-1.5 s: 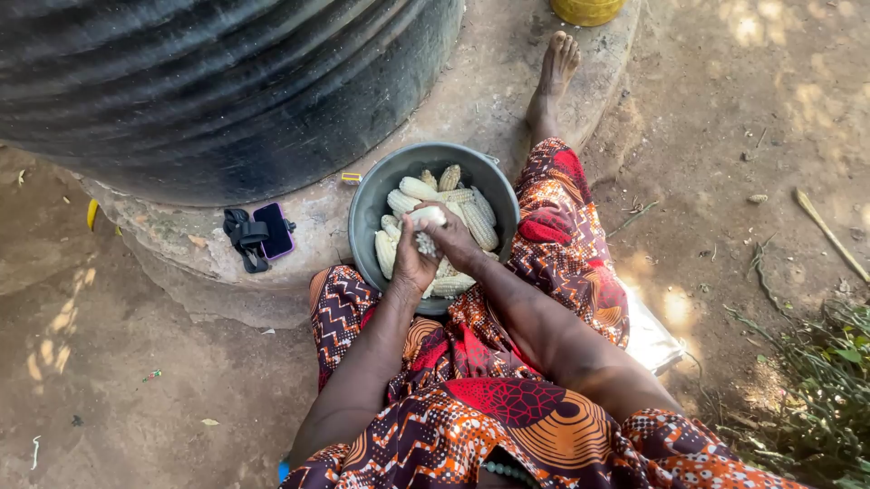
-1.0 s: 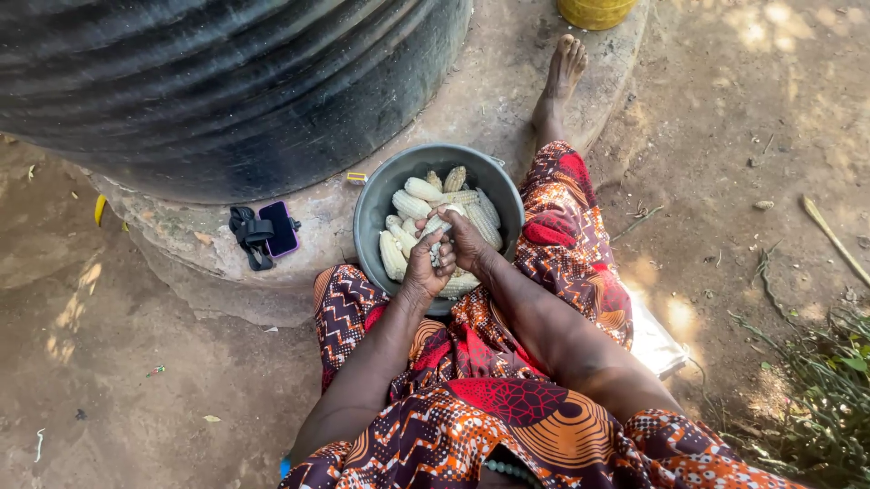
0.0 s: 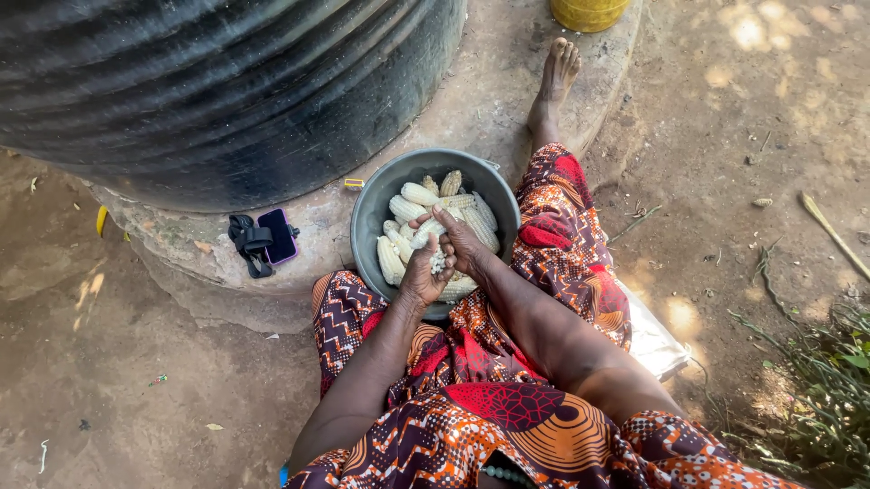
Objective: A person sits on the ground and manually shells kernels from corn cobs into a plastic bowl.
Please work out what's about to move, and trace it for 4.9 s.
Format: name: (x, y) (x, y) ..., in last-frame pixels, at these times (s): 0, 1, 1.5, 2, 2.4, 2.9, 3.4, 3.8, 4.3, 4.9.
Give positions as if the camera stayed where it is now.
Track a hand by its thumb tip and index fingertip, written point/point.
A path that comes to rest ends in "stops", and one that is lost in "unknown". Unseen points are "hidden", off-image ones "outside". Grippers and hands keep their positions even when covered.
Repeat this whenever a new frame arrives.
left hand: (431, 231)/(442, 241) (421, 225)/(445, 243) (441, 233)/(447, 245) (443, 231)/(449, 248) (451, 236)/(456, 247) (450, 238)/(452, 251) (451, 234)/(454, 249) (458, 243)/(455, 254) (459, 253)/(459, 257) (439, 228)/(447, 242)
right hand: (433, 201)/(421, 212) (431, 214)/(418, 215) (434, 213)/(423, 221) (435, 211)/(425, 227) (438, 208)/(432, 224) (437, 205)/(431, 235) (444, 204)/(432, 237) (454, 196)/(438, 235) (456, 195)/(440, 239) (432, 212)/(422, 217)

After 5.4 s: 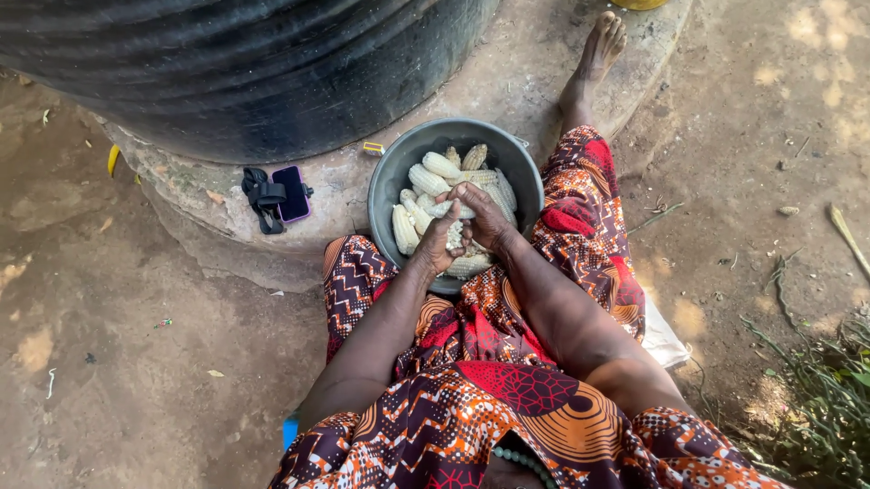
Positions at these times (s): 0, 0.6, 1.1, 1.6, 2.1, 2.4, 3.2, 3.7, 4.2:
left hand: (457, 201)/(466, 221) (462, 217)/(470, 225) (475, 229)/(473, 233) (471, 231)/(470, 227) (462, 212)/(466, 224) (455, 208)/(467, 221) (446, 202)/(459, 225) (458, 210)/(465, 224) (457, 211)/(465, 226)
right hand: (458, 184)/(452, 196) (461, 185)/(457, 193) (463, 188)/(461, 186) (464, 185)/(463, 184) (462, 186)/(458, 186) (463, 184)/(455, 182) (457, 183)/(438, 183) (464, 189)/(451, 197) (460, 189)/(445, 196)

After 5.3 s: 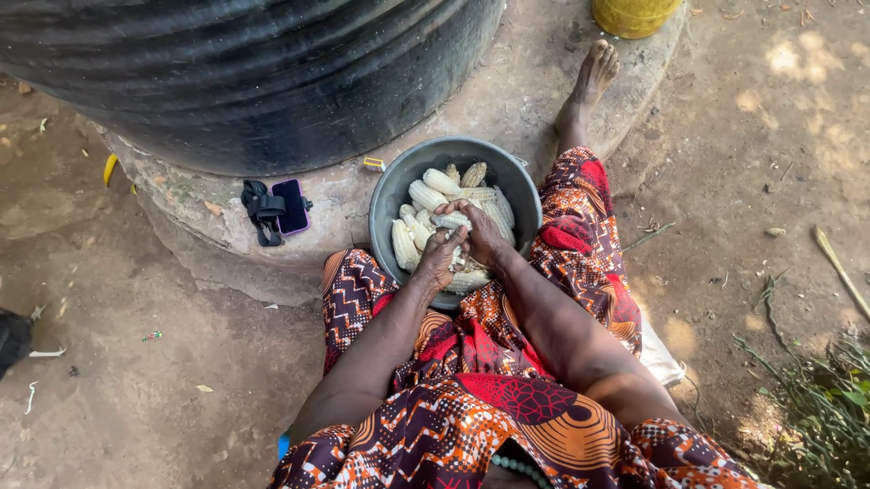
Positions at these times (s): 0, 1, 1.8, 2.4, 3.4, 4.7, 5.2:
right hand: (460, 202)/(447, 209) (466, 195)/(448, 209) (462, 192)/(446, 211) (462, 199)/(451, 218) (464, 193)/(443, 201) (472, 199)/(464, 201) (469, 197)/(457, 202)

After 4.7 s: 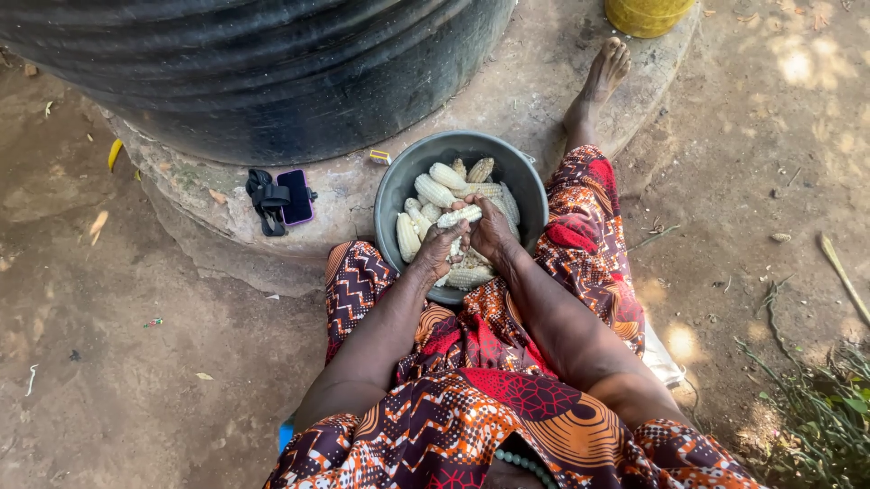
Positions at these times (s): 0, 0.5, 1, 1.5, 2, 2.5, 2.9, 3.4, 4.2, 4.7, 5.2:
small white corn cob: (459, 216) (453, 215) (447, 211) (447, 211) (445, 210) (447, 209) (441, 208) (445, 211) stops
left hand: (466, 218)/(466, 231) (457, 211)/(462, 229) (455, 211)/(460, 225) (455, 210)/(461, 225) (456, 211)/(459, 226) (461, 215)/(460, 224) (458, 213)/(458, 225) (460, 221)/(458, 223) (459, 213)/(457, 223) (451, 208)/(452, 218) (448, 212)/(450, 221)
right hand: (477, 194)/(469, 197) (474, 193)/(462, 197) (471, 191)/(458, 195) (473, 190)/(457, 195) (471, 192)/(457, 197) (473, 190)/(457, 194) (465, 193)/(453, 196) (467, 194)/(456, 199) (461, 198)/(459, 217) (461, 201)/(461, 226) (464, 199)/(461, 233)

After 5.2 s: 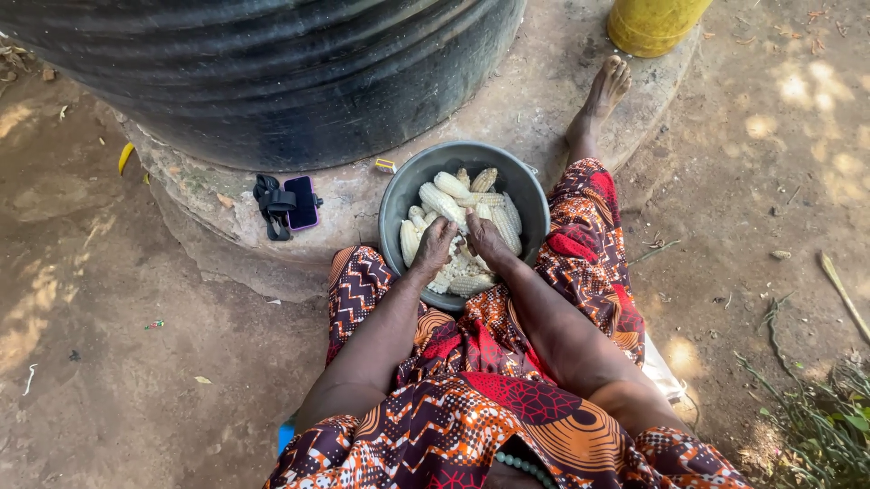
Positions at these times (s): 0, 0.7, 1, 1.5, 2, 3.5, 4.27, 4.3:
small white corn cob: (453, 215) (449, 223) (448, 222) (450, 218) (456, 222) (520, 190) (512, 205) (513, 205)
long white corn cob: (409, 243) (409, 243) (409, 243) (409, 243) (409, 243) (416, 231) (433, 227) (434, 225)
left hand: (452, 221)/(454, 230) (441, 211)/(448, 231) (446, 214)/(442, 232) (439, 214)/(446, 228) (448, 216)/(450, 220) (442, 243)/(431, 223) (445, 245)/(439, 220) (447, 244)/(440, 216)
right hand: (469, 209)/(464, 242) (458, 217)/(464, 242) (448, 226)/(454, 241) (456, 217)/(461, 241) (455, 231)/(459, 236) (516, 189)/(514, 204) (500, 208)/(512, 194) (499, 209)/(511, 195)

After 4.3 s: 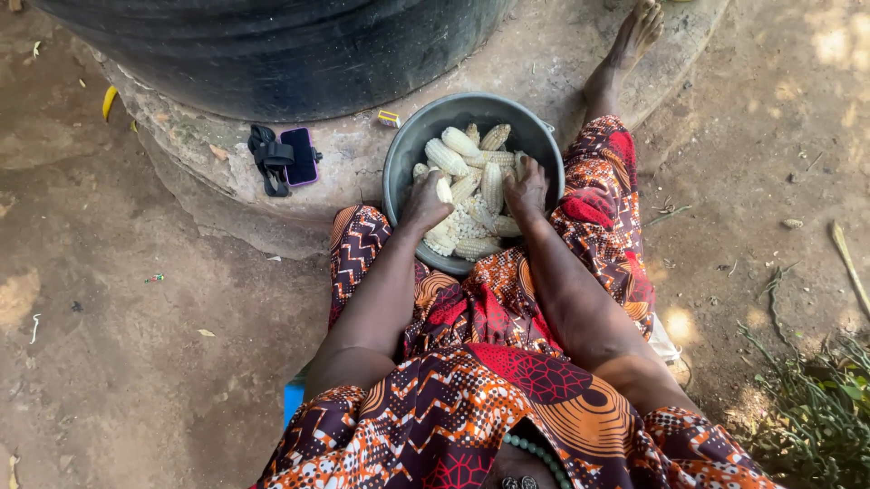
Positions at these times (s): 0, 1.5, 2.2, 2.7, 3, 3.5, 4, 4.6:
long white corn cob: (436, 186) (498, 171) (492, 175) (491, 177) (489, 176) (487, 176) (487, 176) (476, 179)
left hand: (450, 206)/(443, 177) (466, 182)/(477, 193) (474, 195)/(478, 195) (476, 208)/(480, 197) (477, 199)/(480, 199) (478, 213)/(486, 195) (468, 185)/(472, 193) (467, 210)/(466, 197)
right hand: (506, 171)/(519, 155) (509, 155)/(498, 158) (504, 158)/(491, 162) (501, 157)/(489, 162) (496, 158)/(486, 164) (496, 157)/(485, 163) (493, 160)/(493, 160) (477, 169)/(477, 164)

